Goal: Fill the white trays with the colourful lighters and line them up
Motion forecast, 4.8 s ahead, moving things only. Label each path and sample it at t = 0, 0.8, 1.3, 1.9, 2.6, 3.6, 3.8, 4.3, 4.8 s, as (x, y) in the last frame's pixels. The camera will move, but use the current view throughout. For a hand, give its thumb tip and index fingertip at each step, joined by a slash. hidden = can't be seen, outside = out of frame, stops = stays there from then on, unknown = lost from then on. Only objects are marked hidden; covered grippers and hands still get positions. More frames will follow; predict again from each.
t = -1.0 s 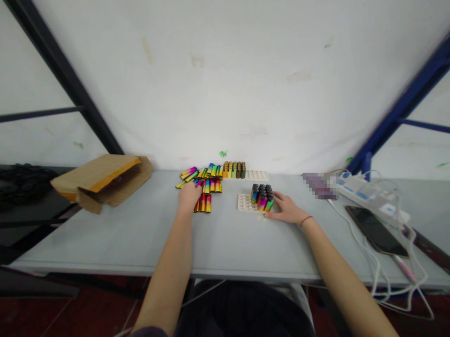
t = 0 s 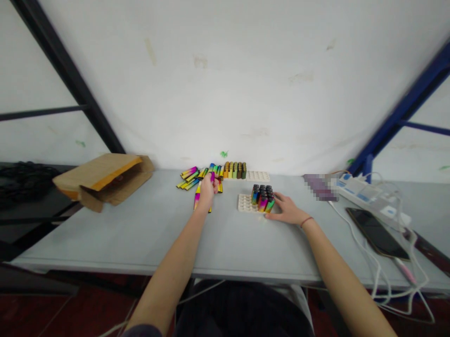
magenta and yellow lighter: (208, 179) (214, 181) (221, 183) (250, 193) (255, 199) stops
red and yellow lighter: (210, 210) (210, 210) (210, 210) (210, 210) (210, 210) (217, 205) (219, 205) (228, 198) (233, 184)

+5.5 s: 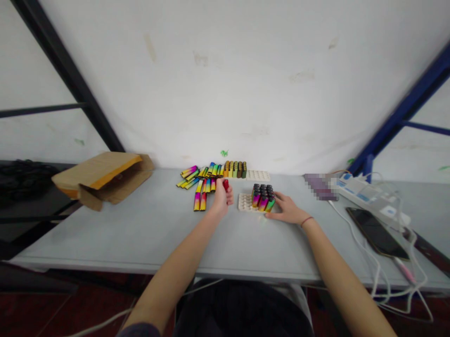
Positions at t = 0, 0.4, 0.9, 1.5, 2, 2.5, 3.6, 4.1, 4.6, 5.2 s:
red and yellow lighter: (226, 185) (228, 186) (228, 186) (250, 192) (254, 201) stops
pink-red and yellow lighter: (203, 201) (203, 201) (203, 201) (203, 201) (203, 201) (203, 201) (203, 201) (209, 204) (226, 191) (232, 190)
left hand: (224, 175)/(226, 190) (224, 177)/(229, 191) (226, 179)/(228, 191) (256, 195)/(255, 193) (257, 206)/(259, 202) (255, 201)/(260, 200) (205, 200)/(200, 200) (213, 200)/(207, 200) (227, 194)/(225, 198) (234, 176)/(236, 186)

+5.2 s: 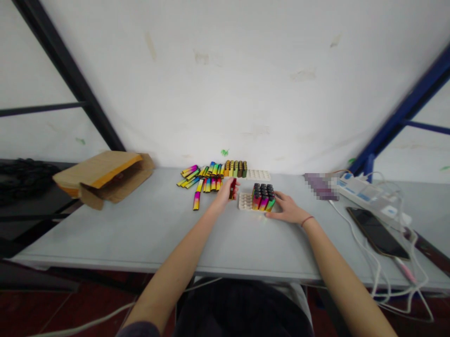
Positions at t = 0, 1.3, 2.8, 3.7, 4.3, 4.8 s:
pink-red and yellow lighter: (233, 189) (226, 187) (248, 189) stops
left hand: (235, 176)/(236, 185) (223, 179)/(227, 190) (247, 190)/(250, 184) (232, 190)/(240, 182) (201, 194)/(195, 192) (201, 202)/(193, 204)

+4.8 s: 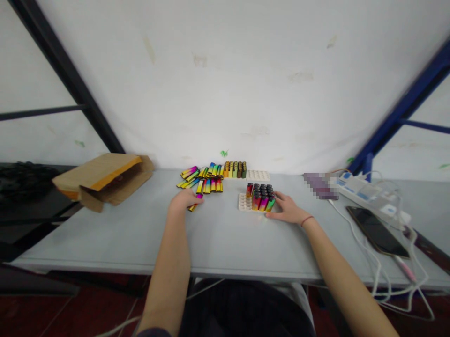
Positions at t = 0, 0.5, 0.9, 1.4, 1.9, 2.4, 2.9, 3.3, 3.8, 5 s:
magenta and yellow lighter: (196, 200) (186, 181) (204, 175) (225, 183) (228, 188) (230, 190) (230, 190) (230, 191) (231, 190) (247, 190)
left hand: (202, 203)/(193, 205) (192, 180)/(187, 180) (209, 172)/(207, 173) (230, 176)/(231, 187) (225, 178)/(228, 190) (227, 178)/(232, 193) unknown

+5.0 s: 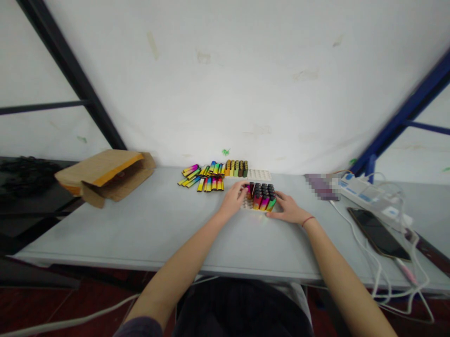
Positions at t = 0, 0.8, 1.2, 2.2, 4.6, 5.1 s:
blue and yellow lighter: (209, 184) (209, 184) (210, 182) (209, 182) (222, 180) (225, 182)
left hand: (246, 189)/(250, 184) (247, 192)/(253, 184) (214, 180)/(211, 179) (207, 183)/(207, 183) (218, 172)/(222, 185) unknown

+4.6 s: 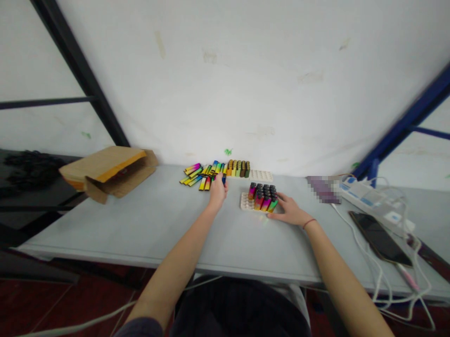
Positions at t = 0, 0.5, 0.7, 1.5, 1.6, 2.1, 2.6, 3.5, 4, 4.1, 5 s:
blue and yellow lighter: (224, 180) (227, 182) (228, 183) (248, 188) (248, 189) (249, 191) (250, 193) stops

